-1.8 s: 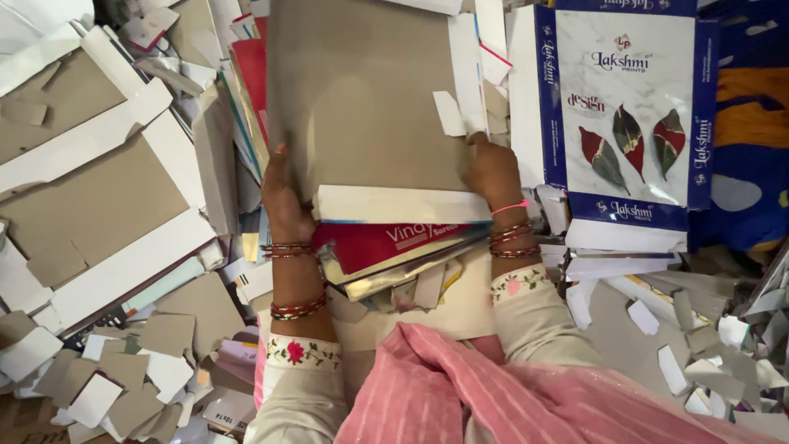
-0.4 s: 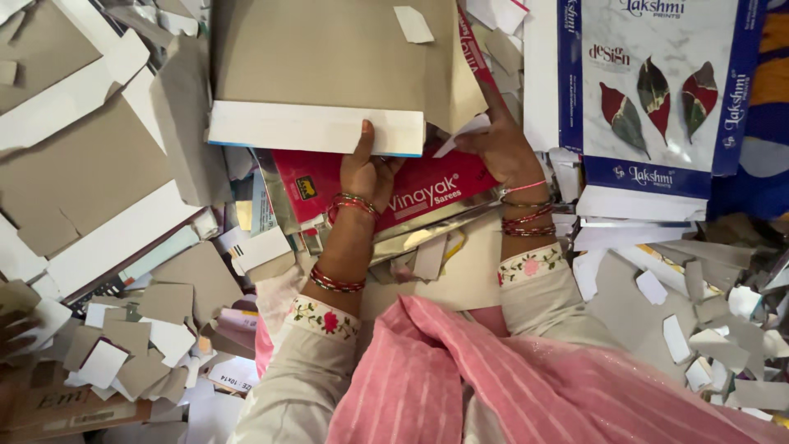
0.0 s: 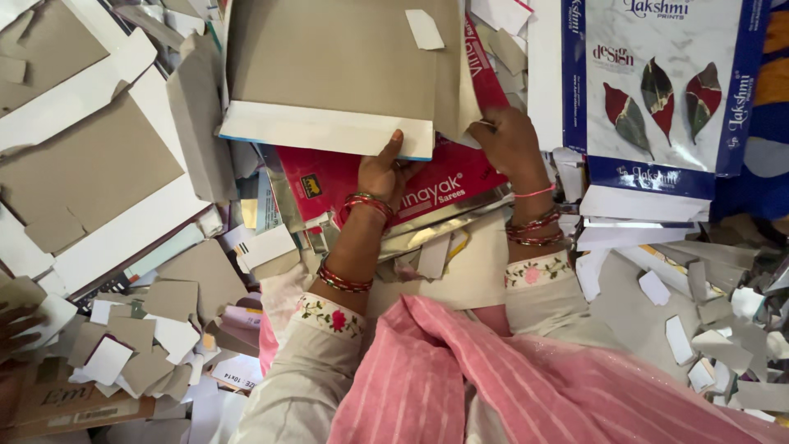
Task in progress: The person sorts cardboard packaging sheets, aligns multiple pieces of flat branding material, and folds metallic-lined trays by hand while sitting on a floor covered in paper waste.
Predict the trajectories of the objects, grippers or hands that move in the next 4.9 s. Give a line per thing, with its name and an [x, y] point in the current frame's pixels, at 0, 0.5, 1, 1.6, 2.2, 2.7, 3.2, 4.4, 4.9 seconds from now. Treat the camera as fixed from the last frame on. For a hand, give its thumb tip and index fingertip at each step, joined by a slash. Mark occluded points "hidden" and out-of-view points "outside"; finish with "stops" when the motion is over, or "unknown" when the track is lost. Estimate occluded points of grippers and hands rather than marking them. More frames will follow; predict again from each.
light blue and white Lakshmi box sheet with grey inside: [339, 52] [339, 32] [379, 80] [375, 94] [375, 107] [379, 110] [380, 113] [389, 120] [385, 117]
small white cardboard tab: [424, 30] [424, 30] [424, 30] [424, 30] [442, 177] [578, 234] hidden hidden hidden
left hand: [398, 133]/[406, 130] [383, 154]/[386, 137] [247, 153]/[221, 102] [431, 177]/[424, 121] [449, 238]/[419, 146] [453, 237]/[430, 147] [453, 235]/[429, 149] [458, 235]/[437, 157] [458, 232]/[440, 161]
right hand: [476, 129]/[478, 124] [498, 136]/[503, 163] [457, 119]/[449, 88] [433, 226]/[421, 206] [455, 191]/[445, 148] [584, 245]/[594, 238] [555, 184]/[551, 176] [499, 103]/[512, 41] [505, 63]/[497, 43]

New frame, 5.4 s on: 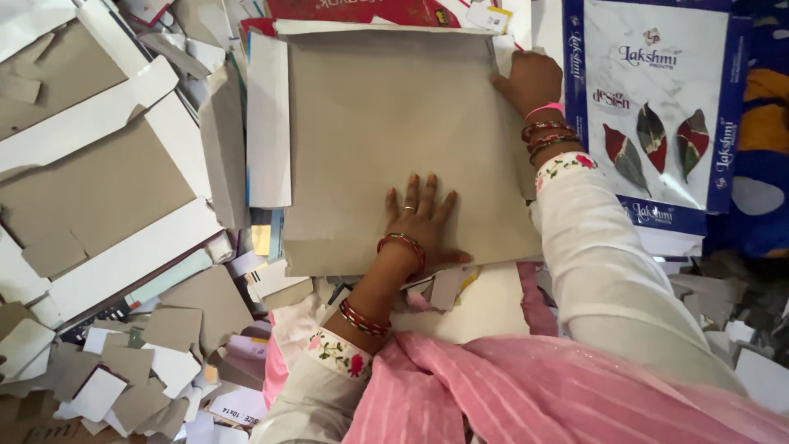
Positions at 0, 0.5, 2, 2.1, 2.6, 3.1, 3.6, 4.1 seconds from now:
light blue and white Lakshmi box sheet with grey inside: [397, 146] [397, 142] [415, 137] [441, 130] [516, 182] [524, 178] [513, 184] [495, 178]
white and blue cardboard tab: [503, 52] [552, 97] hidden hidden hidden hidden hidden hidden
left hand: [468, 263]/[451, 191] [469, 264]/[451, 190] [240, 174]/[205, 123] [245, 197]/[224, 152] [367, 248]/[349, 207] [427, 248]/[376, 191] [415, 214]/[397, 195] [379, 163]/[360, 151]
right hand: [487, 83]/[517, 71] [577, 122]/[574, 120] [582, 206]/[595, 177] [608, 205]/[639, 179] [650, 236]/[676, 211] [422, 273]/[424, 244] [422, 267]/[420, 256] [388, 309]/[381, 297]

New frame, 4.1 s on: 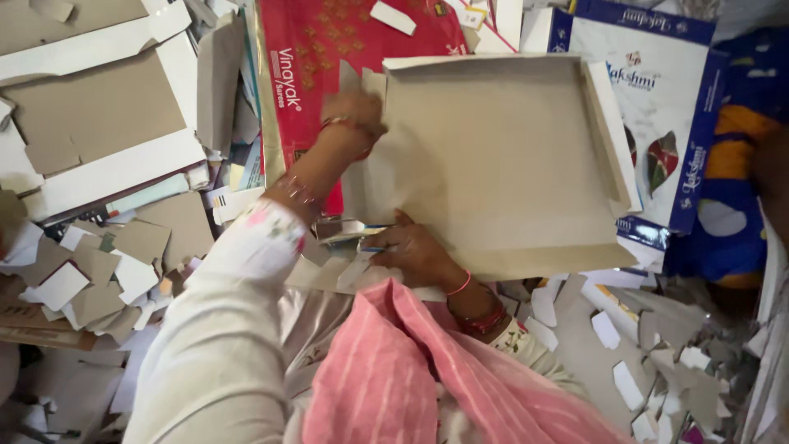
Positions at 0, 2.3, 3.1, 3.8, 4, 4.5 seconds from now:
light blue and white Lakshmi box sheet with grey inside: [493, 160] [718, 60] [600, 72] [645, 108] [643, 108] [617, 117]
red Vinayak Sarees box sheet with grey inside: [339, 62] [339, 62] [339, 62] [339, 62] [339, 62] [340, 86]
left hand: [386, 131]/[369, 117] [367, 114]/[350, 60] [375, 134]/[379, 104] [421, 196]/[432, 174] [423, 195]/[432, 173] [427, 181]/[434, 162]
right hand: [371, 265]/[367, 253] outside [649, 206]/[635, 182] [661, 246]/[639, 224] [666, 246]/[644, 218] [514, 176]/[514, 142]

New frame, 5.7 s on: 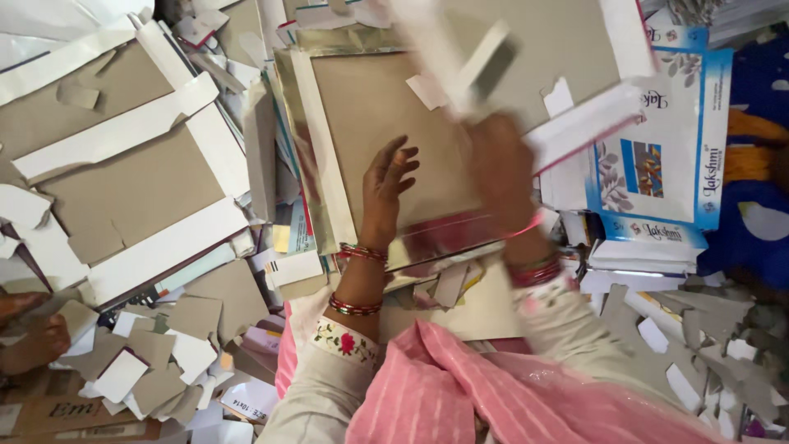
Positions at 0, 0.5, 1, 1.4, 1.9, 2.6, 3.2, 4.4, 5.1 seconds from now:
red Vinayak Sarees box sheet with grey inside: [536, 62] [421, 112] [430, 134] [428, 136] [449, 134] [469, 134] [472, 129] [497, 109] [426, 111]
gold foil and white cardboard scrap: [488, 62] [488, 62] [488, 62] [488, 62] [488, 62] [436, 121] [443, 147] hidden hidden
left hand: [401, 158]/[403, 141] [372, 157]/[370, 148] [354, 147]/[371, 142] [405, 153]/[341, 138] [395, 193]/[377, 169] [399, 190]/[384, 117] [397, 188]/[385, 123] [357, 171]/[374, 121] [428, 192]/[438, 192]
right hand: [466, 131]/[471, 138] [428, 229]/[430, 177] [408, 232]/[414, 215] [415, 197]/[407, 183] [417, 196]/[415, 186] [453, 159]/[451, 129] [441, 147]/[442, 139] [529, 195]/[527, 171] [451, 214]/[445, 196]

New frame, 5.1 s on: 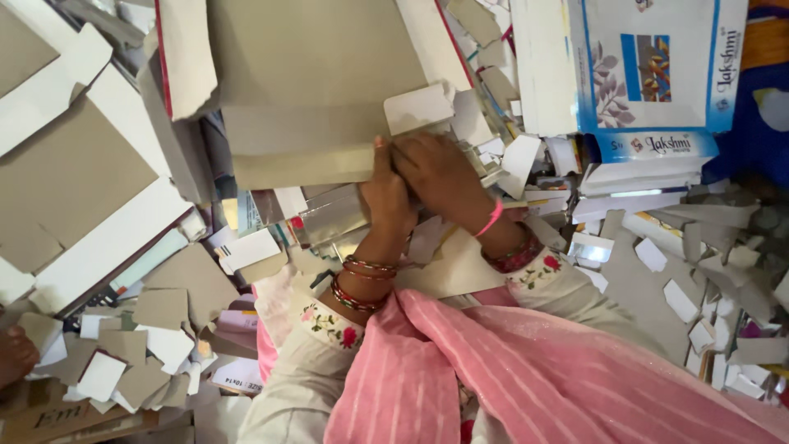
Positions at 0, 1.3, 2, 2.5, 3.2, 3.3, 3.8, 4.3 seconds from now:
red Vinayak Sarees box sheet with grey inside: [314, 62] [338, 64] [288, 58] [261, 62] [319, 38] [315, 40] [335, 61] [325, 58]
white cardboard flap piece: [419, 109] [550, 107] hidden hidden hidden hidden hidden hidden
left hand: [379, 146]/[393, 143] [401, 149]/[399, 138] [330, 130]/[317, 111] [292, 117]/[279, 102] [176, 187]/[219, 112] [320, 129]/[334, 101] [287, 125]/[305, 109] [319, 131]/[294, 104]
right hand: [404, 171]/[394, 151] [575, 116]/[569, 113] [450, 225]/[431, 216] [583, 228]/[594, 200] [487, 103]/[452, 58] [437, 119]/[411, 85] [387, 196]/[389, 149] [389, 217]/[366, 186]

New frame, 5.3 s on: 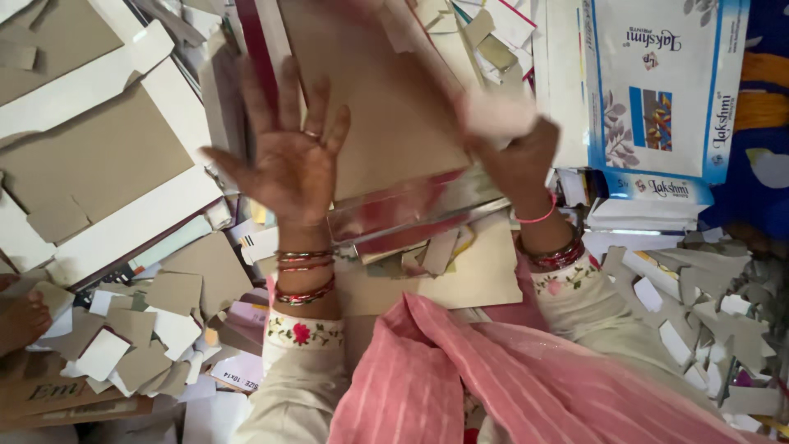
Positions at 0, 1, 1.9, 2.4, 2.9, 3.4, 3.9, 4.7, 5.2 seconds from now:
red Vinayak Sarees box sheet with grey inside: [425, 49] [424, 96] [409, 87] [386, 115] [385, 132] [386, 113] [381, 111] [373, 118] [376, 118]
left hand: [201, 148]/[249, 68] [299, 138]/[298, 140] [298, 132]/[309, 116] [295, 142]/[213, 72] [254, 155]/[245, 82] [245, 168]/[220, 113] [133, 132]/[173, 78] [330, 148]/[317, 118] [365, 154]/[348, 115]
right hand: [460, 140]/[481, 131] [620, 193]/[564, 185] [558, 114]/[548, 106] [507, 156]/[516, 127] [483, 183]/[484, 131] [510, 168]/[525, 139] [471, 202]/[477, 136] [450, 192]/[413, 168] [432, 203]/[415, 166]

